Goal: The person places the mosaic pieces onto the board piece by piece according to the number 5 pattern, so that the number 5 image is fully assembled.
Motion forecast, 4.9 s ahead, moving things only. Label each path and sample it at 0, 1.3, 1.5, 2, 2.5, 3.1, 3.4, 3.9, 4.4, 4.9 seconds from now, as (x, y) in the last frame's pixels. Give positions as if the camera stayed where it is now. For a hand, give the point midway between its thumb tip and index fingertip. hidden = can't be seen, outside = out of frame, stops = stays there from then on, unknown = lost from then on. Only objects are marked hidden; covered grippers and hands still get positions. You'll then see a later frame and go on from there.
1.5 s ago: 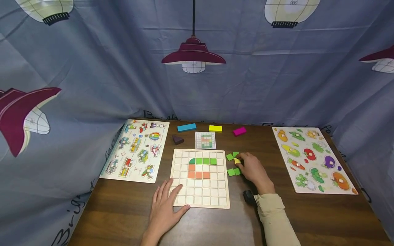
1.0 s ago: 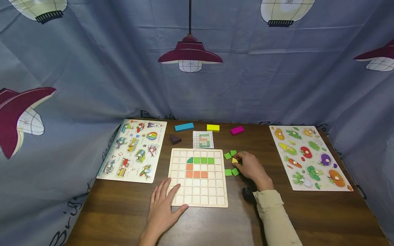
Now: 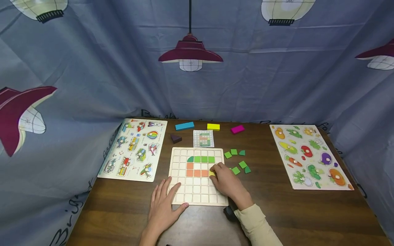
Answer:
light green square tile: (236, 170) (235, 171) (237, 176) (238, 177) (220, 181) (212, 181) stops
right hand: (214, 175) (239, 177) (242, 180) (244, 179) (224, 185) (216, 185) (215, 186) (226, 178) (233, 174) (235, 178)

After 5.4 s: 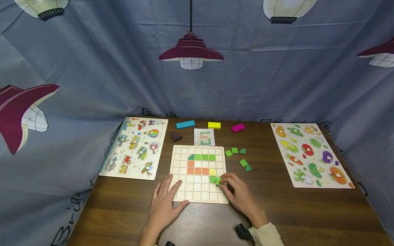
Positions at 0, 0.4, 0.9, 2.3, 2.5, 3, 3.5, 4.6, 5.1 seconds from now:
light green square tile: (219, 181) (212, 186) stops
dark green quarter-circle tile: (248, 168) (248, 168) (248, 168) (249, 169) (249, 170) (239, 175) (215, 197) stops
right hand: (224, 186) (217, 192) (216, 192) (255, 168) (253, 169) (242, 175) (217, 198) (219, 195) (245, 163)

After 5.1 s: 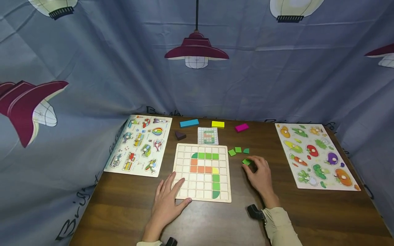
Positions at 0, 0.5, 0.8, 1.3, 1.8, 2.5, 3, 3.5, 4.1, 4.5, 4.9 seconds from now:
light green square tile: (246, 162) (246, 165) (246, 167) (218, 186) (210, 196) stops
light green square tile: (232, 152) (232, 152) (232, 152) (232, 152) (232, 152) (232, 152) (232, 152) (236, 160) (229, 172) (201, 194) (199, 194)
right hand: (248, 163) (248, 164) (248, 166) (221, 188) (210, 199) (210, 199) (233, 163) (242, 165) (234, 175) (204, 198) (202, 198)

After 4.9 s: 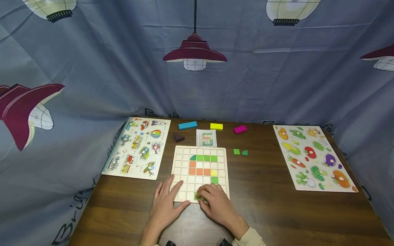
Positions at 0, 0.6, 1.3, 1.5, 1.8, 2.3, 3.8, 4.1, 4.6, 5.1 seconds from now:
dark green quarter-circle tile: (245, 152) (245, 152) (245, 153) (245, 155) (247, 155) (247, 156) (241, 165) (210, 184) (191, 196) (191, 195)
right hand: (201, 200) (203, 200) (248, 154) (248, 154) (252, 154) (252, 155) (244, 165) (211, 185) (191, 199) (192, 198)

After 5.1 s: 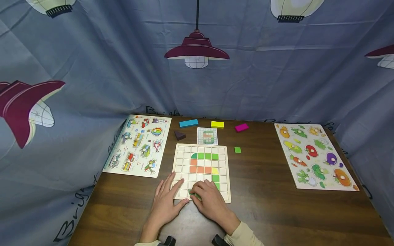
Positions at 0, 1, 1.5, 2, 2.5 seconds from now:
light green square tile: (238, 150) (238, 150) (238, 157) (212, 178) (193, 184)
right hand: (194, 196) (242, 150) (242, 157) (215, 180) (195, 189)

